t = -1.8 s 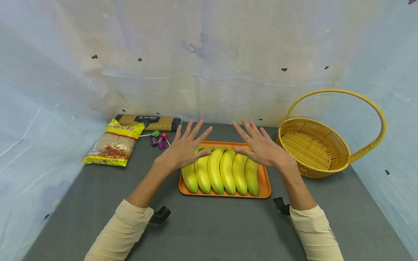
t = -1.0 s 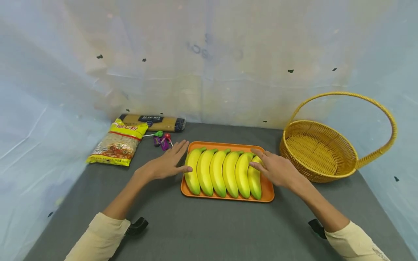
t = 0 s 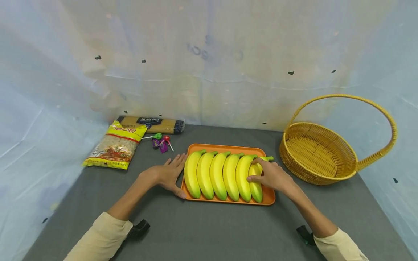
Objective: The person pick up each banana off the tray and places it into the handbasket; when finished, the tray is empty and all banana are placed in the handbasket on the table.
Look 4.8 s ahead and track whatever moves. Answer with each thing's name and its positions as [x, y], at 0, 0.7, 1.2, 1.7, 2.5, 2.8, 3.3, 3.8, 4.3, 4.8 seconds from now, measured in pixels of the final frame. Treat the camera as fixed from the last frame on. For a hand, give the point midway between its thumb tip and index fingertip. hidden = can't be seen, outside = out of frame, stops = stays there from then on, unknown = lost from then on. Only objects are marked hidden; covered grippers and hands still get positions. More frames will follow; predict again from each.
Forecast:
yellow banana: [255, 181] [269, 153] [298, 126] [317, 135] [310, 146] stops
right hand: [247, 172] [263, 151] [297, 129] [322, 141] [315, 148] [316, 145] [307, 139] [284, 141] [257, 154] [239, 170]

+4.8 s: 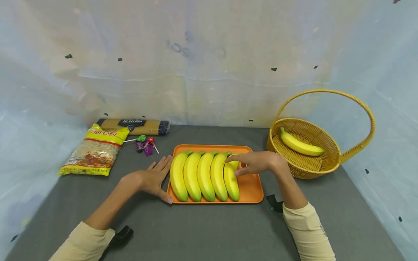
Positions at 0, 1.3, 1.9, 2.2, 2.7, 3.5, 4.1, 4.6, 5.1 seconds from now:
yellow banana: [231, 178] [252, 162] [283, 140] [297, 142] [290, 150] [291, 152] [285, 152] stops
right hand: [227, 169] [241, 164] [282, 142] [297, 145] [287, 151] [289, 148] [281, 144] [264, 145] [236, 155]

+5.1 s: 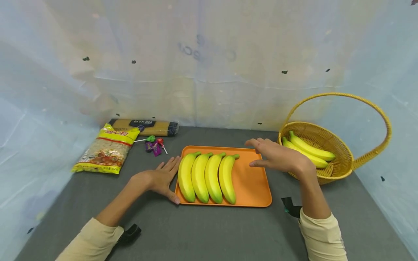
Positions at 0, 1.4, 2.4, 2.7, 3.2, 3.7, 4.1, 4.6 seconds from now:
yellow banana: [226, 179] [242, 177] [307, 151] [303, 158] [301, 158] [300, 155] [304, 157] [304, 157]
right hand: [244, 157] [228, 181] [302, 150] [292, 157] [294, 152] [294, 154] [293, 146] [254, 137]

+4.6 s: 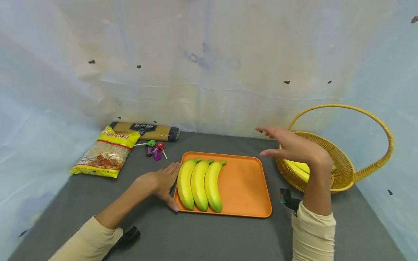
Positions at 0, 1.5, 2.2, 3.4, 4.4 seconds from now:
yellow banana: [212, 186] [228, 186] [247, 158] [315, 144] [310, 150]
right hand: [255, 144] [216, 189] [236, 165] [318, 147] [315, 152]

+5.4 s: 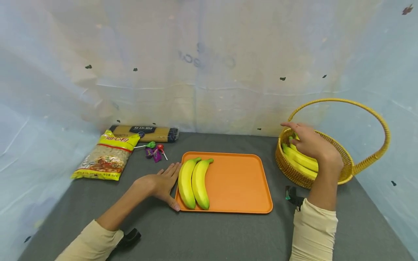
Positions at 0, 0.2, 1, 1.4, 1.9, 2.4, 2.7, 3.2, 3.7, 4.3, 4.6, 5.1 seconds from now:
yellow banana: [199, 184] [199, 184] [199, 184] [199, 185] [211, 186] [218, 174] [221, 164] [258, 144] [305, 143] [305, 153] [306, 154] [310, 156]
right hand: [283, 133] [264, 135] [206, 165] [198, 184] [206, 188] [216, 186] [224, 174] [260, 147] [304, 145] [302, 152] [303, 151] [297, 142]

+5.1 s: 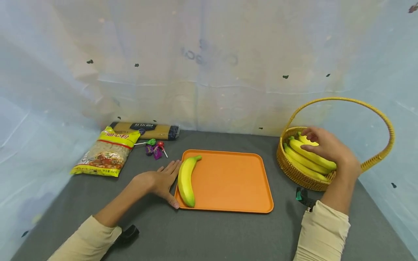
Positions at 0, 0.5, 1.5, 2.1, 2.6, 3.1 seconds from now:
yellow banana: [185, 181] [185, 181] [186, 182] [204, 178] [248, 141] [311, 148]
right hand: [299, 142] [266, 141] [186, 191] [201, 191] [248, 144] [311, 154]

